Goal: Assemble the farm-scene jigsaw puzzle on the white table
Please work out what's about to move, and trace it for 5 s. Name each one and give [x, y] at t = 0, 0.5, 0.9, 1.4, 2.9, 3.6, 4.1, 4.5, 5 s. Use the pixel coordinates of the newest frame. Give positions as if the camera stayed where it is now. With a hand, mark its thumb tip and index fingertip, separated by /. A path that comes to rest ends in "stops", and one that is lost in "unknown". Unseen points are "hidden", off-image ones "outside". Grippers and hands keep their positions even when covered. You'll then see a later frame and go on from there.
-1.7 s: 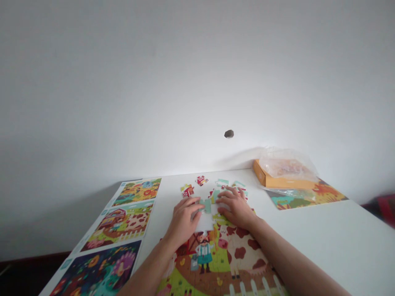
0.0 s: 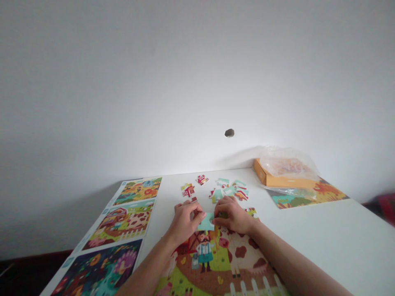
mint green puzzle piece: [207, 221] [207, 222] [205, 221] [206, 221] [206, 219] [207, 220] [231, 184] stops
left hand: [205, 213]/[202, 218] [204, 218]/[203, 216] [206, 224]/[209, 217] [207, 224]/[208, 217] [203, 221]/[210, 209] [204, 233]/[212, 200] [206, 224]/[211, 206] [198, 212]/[204, 206] [200, 214]/[209, 211]
right hand: [212, 224]/[217, 220] [217, 217]/[210, 211] [218, 216]/[211, 212] [217, 217]/[211, 214] [214, 231]/[210, 212] [215, 217]/[217, 215] [232, 194]/[235, 181] [222, 206]/[218, 196] [224, 205]/[221, 189]

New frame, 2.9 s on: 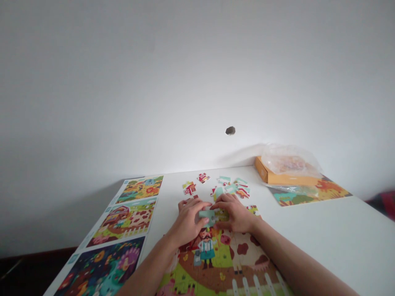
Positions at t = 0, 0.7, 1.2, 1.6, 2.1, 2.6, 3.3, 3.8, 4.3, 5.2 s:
mint green puzzle piece: [207, 217] [209, 218] [232, 182] stops
mint, lime and red puzzle piece: [217, 192] [217, 192] [217, 192] [220, 197] [223, 196] [212, 208] [209, 215] [208, 216] stops
left hand: [205, 219]/[211, 207] [206, 230]/[214, 198] [208, 222]/[212, 203] [199, 210]/[206, 203] [202, 212]/[211, 209] [206, 209]/[209, 200] [205, 215]/[207, 210] [205, 219]/[207, 214] stops
right hand: [215, 228]/[212, 210] [217, 215]/[218, 212] [234, 191]/[236, 179] [224, 204]/[220, 194] [225, 203]/[222, 187] [220, 210]/[214, 191] [215, 216]/[211, 207] [217, 214]/[212, 210] [215, 219]/[211, 211] [215, 222]/[211, 212]

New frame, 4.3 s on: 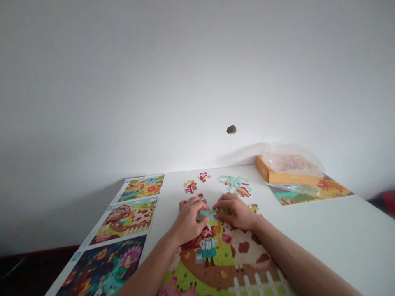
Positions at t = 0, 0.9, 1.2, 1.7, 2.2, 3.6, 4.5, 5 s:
mint, lime and red puzzle piece: [208, 215] [207, 215] [207, 215] [207, 215] [207, 215] [229, 189] [224, 187] [221, 186]
barn window puzzle piece: [190, 187] [190, 187] [190, 187] [190, 187] [190, 187] [191, 190] [197, 198] [196, 198]
red barn roof puzzle piece: [201, 197] [201, 197] [201, 197] [201, 197] [201, 197] [202, 200] [217, 191] [214, 192]
left hand: [206, 218]/[208, 214] [206, 218]/[210, 212] [207, 218]/[212, 211] [207, 218]/[211, 213] [207, 218]/[211, 213] [197, 202]/[197, 195] [200, 205]/[202, 202] [196, 203]/[197, 197]
right hand: [216, 218]/[212, 210] [216, 220]/[212, 210] [216, 220]/[212, 209] [216, 220]/[212, 209] [216, 220]/[212, 209] [231, 192]/[228, 188] [225, 197]/[231, 184] [224, 201]/[229, 183]

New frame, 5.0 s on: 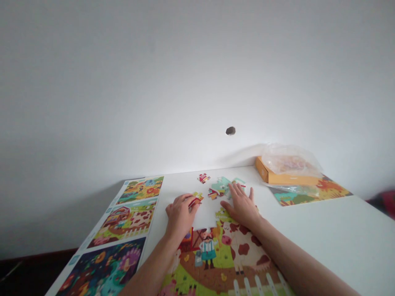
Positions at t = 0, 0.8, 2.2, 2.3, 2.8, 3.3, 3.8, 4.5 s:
barn window puzzle piece: [196, 200] [203, 200] [205, 215] stops
left hand: [196, 204]/[197, 198] [202, 203]/[204, 195] [203, 213]/[205, 213] [203, 214]/[206, 212] [203, 217]/[206, 213] stops
right hand: [224, 202]/[228, 184] [220, 208]/[214, 192] [221, 221]/[215, 211] [221, 221]/[215, 212] [219, 223]/[215, 211] [221, 220]/[216, 211] stops

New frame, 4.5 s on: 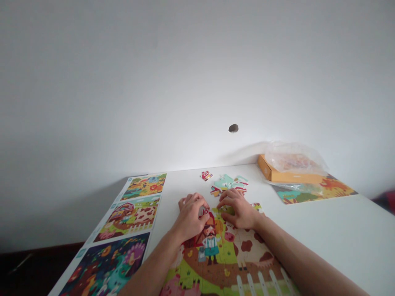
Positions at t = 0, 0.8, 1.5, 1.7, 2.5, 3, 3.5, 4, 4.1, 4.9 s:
barn window puzzle piece: [207, 213] [207, 214] [209, 216] [209, 216] [220, 217] stops
partly assembled farm puzzle: [225, 256] [225, 256] [225, 256] [225, 256] [225, 256] [223, 258] [232, 260] stops
left hand: [205, 214]/[208, 211] [218, 228]/[208, 210] [210, 210]/[205, 211] [208, 210]/[204, 212] [200, 206]/[200, 208] [198, 206]/[200, 208] [194, 201]/[195, 202] [202, 204]/[203, 204] [203, 204]/[205, 206] [204, 205]/[206, 208]
right hand: [223, 216]/[218, 210] [224, 216]/[219, 210] [224, 216]/[219, 210] [224, 216]/[218, 210] [222, 216]/[218, 216] [215, 259]/[197, 243] [230, 240]/[211, 248] [231, 226]/[221, 236] [231, 226]/[223, 237] [223, 199]/[222, 195]

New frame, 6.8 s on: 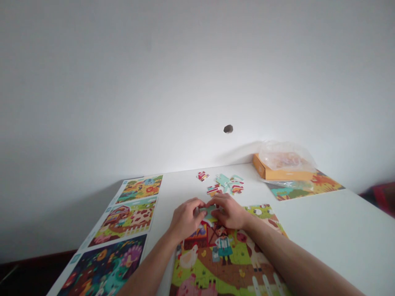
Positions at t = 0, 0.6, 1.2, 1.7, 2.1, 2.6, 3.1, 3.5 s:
left hand: [204, 211]/[206, 209] [203, 202]/[206, 199] [201, 207]/[204, 210] [204, 215]/[203, 213] [205, 212]/[203, 210] [204, 209]/[206, 206] [203, 209]/[200, 211] [199, 205]/[197, 208]
right hand: [215, 213]/[207, 207] [213, 205]/[209, 205] [210, 216]/[207, 211] [211, 214]/[209, 214] [210, 229]/[206, 209] [212, 213]/[208, 207] stops

